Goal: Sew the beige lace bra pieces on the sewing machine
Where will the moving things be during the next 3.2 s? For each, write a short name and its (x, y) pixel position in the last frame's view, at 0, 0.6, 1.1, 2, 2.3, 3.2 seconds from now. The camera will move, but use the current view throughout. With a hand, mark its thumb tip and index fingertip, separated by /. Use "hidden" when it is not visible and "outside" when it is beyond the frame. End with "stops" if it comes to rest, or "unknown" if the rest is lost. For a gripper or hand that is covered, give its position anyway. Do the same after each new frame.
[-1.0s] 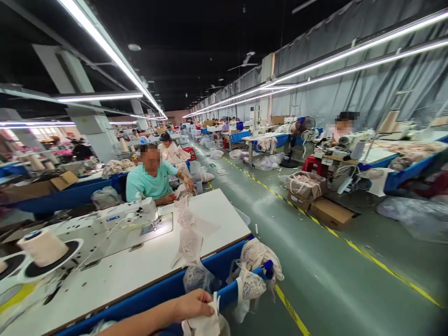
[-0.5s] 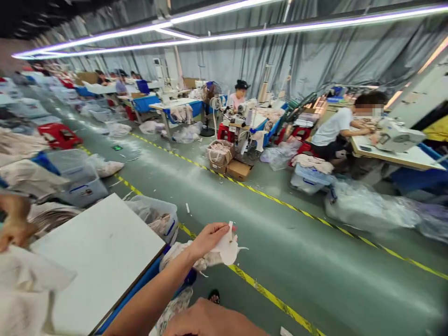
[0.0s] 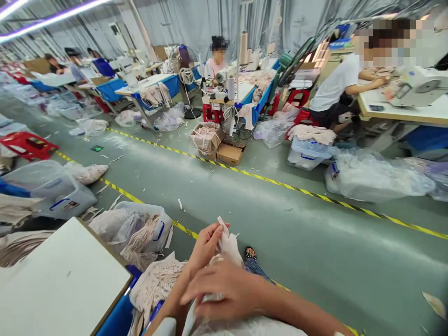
beige fabric bra piece: (228, 248) (218, 203) (182, 159) (163, 123) (144, 121) (117, 109)
left hand: (225, 226)/(231, 229) (205, 187)/(211, 192) (167, 156)/(173, 163) (157, 127)/(163, 132) (143, 118)/(148, 125) (114, 108)/(119, 114)
right hand: (217, 275)/(206, 285) (222, 194)/(224, 196) (192, 154)/(196, 162) (159, 122)/(163, 126) (144, 116)/(148, 122) (115, 106)/(119, 110)

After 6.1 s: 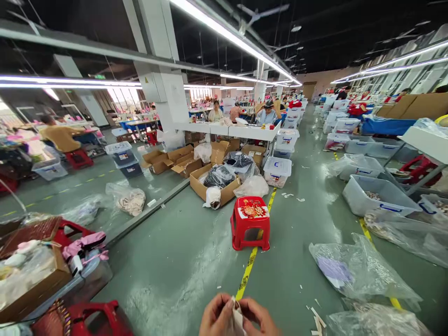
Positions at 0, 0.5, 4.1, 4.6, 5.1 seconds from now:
beige fabric bra piece: hidden (196, 226) (163, 135) (167, 133) (163, 131)

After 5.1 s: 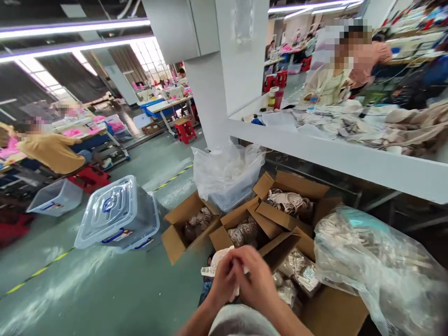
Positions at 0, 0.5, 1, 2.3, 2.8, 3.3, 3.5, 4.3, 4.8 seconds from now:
beige fabric bra piece: (221, 266) (229, 218) (211, 197) (224, 202) (229, 208) (227, 214) (211, 209) (144, 232) (62, 263)
left hand: (238, 250)/(237, 259) (227, 206)/(226, 216) (219, 194)/(220, 201) (226, 193)/(225, 197) (236, 198)/(236, 202) (228, 201)/(226, 207) (210, 210)/(210, 214) (140, 226)/(142, 232) (63, 257)/(73, 260)
right hand: (233, 269)/(223, 263) (231, 215)/(233, 214) (222, 199)/(222, 203) (231, 197)/(233, 206) (244, 206)/(239, 210) (233, 207)/(233, 213) (213, 215)/(215, 221) (144, 229)/(149, 233) (72, 251)/(85, 254)

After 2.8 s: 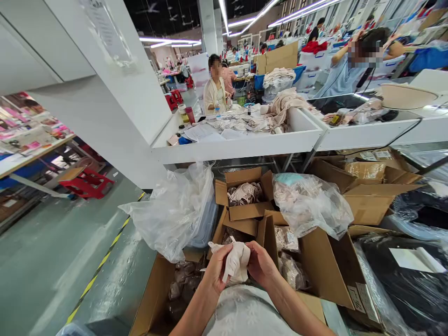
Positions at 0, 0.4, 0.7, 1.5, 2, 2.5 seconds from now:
beige fabric bra piece: (235, 261) (237, 269) (211, 278) outside hidden hidden
left hand: (234, 243)/(236, 247) (229, 253)/(228, 261) (213, 281)/(216, 287) outside unknown
right hand: (245, 243)/(244, 252) (238, 256)/(239, 260) (222, 287)/(226, 288) outside unknown

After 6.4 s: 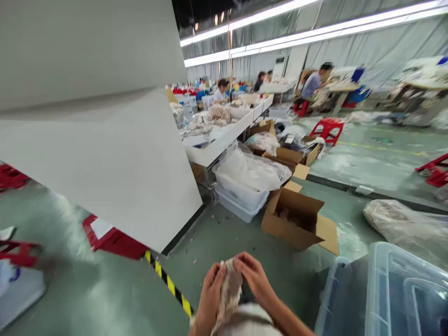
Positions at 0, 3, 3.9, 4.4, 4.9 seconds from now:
beige fabric bra piece: (230, 287) hidden (213, 140) stops
right hand: (237, 260)/(239, 269) (225, 134)/(221, 137) (225, 138)/(225, 138) stops

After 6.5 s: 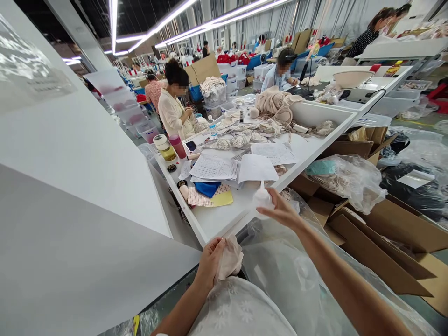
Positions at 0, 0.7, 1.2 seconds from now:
beige fabric bra piece: (230, 258) (222, 261) (229, 256)
white plastic squeeze bottle: (262, 202) (244, 193) (244, 192)
left hand: (228, 238)/(228, 245) (217, 242)/(219, 250) (224, 238)/(224, 251)
right hand: (257, 205)/(258, 193) (245, 192)/(245, 191) (231, 237)/(234, 246)

